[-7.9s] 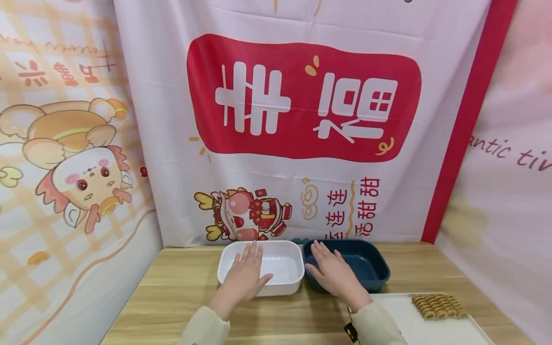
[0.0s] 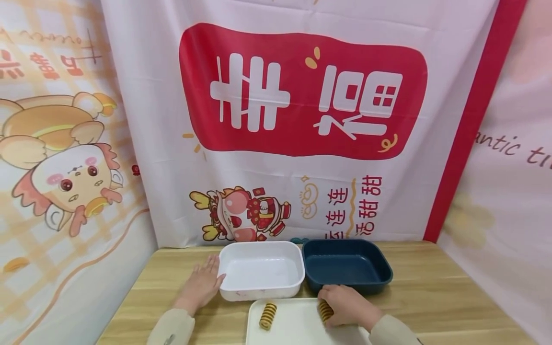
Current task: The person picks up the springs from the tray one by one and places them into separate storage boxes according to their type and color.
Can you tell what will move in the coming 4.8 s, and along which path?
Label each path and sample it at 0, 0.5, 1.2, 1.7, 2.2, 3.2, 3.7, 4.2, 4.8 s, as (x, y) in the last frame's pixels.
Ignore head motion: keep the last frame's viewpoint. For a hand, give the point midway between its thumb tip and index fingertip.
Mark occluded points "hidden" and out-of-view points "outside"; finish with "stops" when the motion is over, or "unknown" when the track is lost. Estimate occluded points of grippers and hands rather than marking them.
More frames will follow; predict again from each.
yellow coil spring: (325, 310) (324, 310) (325, 310) (325, 311) (325, 311) (325, 311) (321, 305) (318, 300) (320, 284)
right hand: (319, 314) (319, 314) (318, 313) (318, 314) (318, 315) (316, 315) (312, 307) (310, 297) (312, 277)

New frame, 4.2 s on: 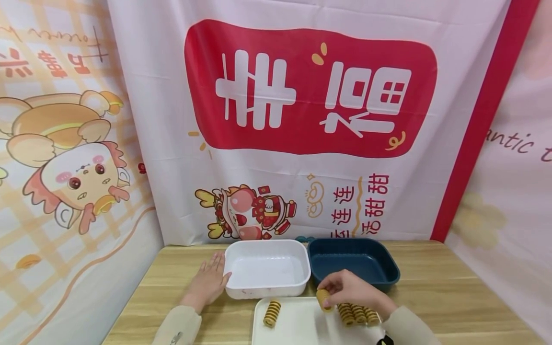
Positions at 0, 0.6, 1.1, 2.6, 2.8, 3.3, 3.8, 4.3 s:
yellow coil spring: (324, 299) (326, 283) (328, 272) (329, 261) (329, 264) (328, 263) (329, 259) (323, 266)
right hand: (316, 296) (318, 276) (320, 264) (324, 256) (322, 259) (319, 263) (321, 261) (316, 269)

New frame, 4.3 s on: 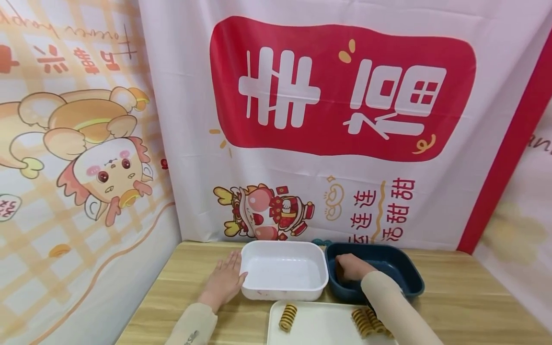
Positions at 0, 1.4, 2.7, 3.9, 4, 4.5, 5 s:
right hand: (334, 274) (333, 269) (284, 323) (278, 316) stops

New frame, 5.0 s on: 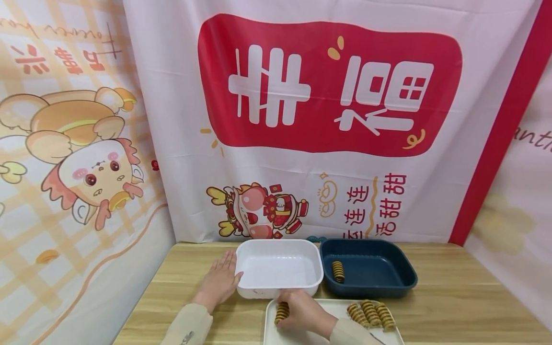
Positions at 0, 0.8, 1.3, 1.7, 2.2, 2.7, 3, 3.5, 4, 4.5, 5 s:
yellow coil spring: (282, 313) (289, 307) (302, 297) (313, 289) (326, 280) (335, 266) (335, 259) (338, 253) (343, 249) (346, 243) (351, 251)
right hand: (273, 315) (278, 309) (291, 298) (303, 288) (317, 272) (329, 259) (331, 254) (335, 246) (341, 241) (344, 235) (346, 244)

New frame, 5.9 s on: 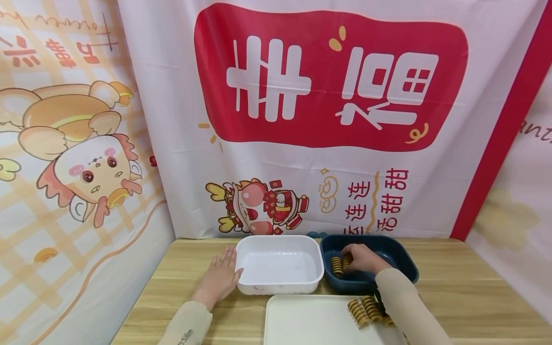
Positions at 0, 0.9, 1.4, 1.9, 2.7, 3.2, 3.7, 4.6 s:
right hand: (337, 262) (336, 267) (335, 266) (337, 261) (327, 266) (322, 290) (333, 310) (348, 312)

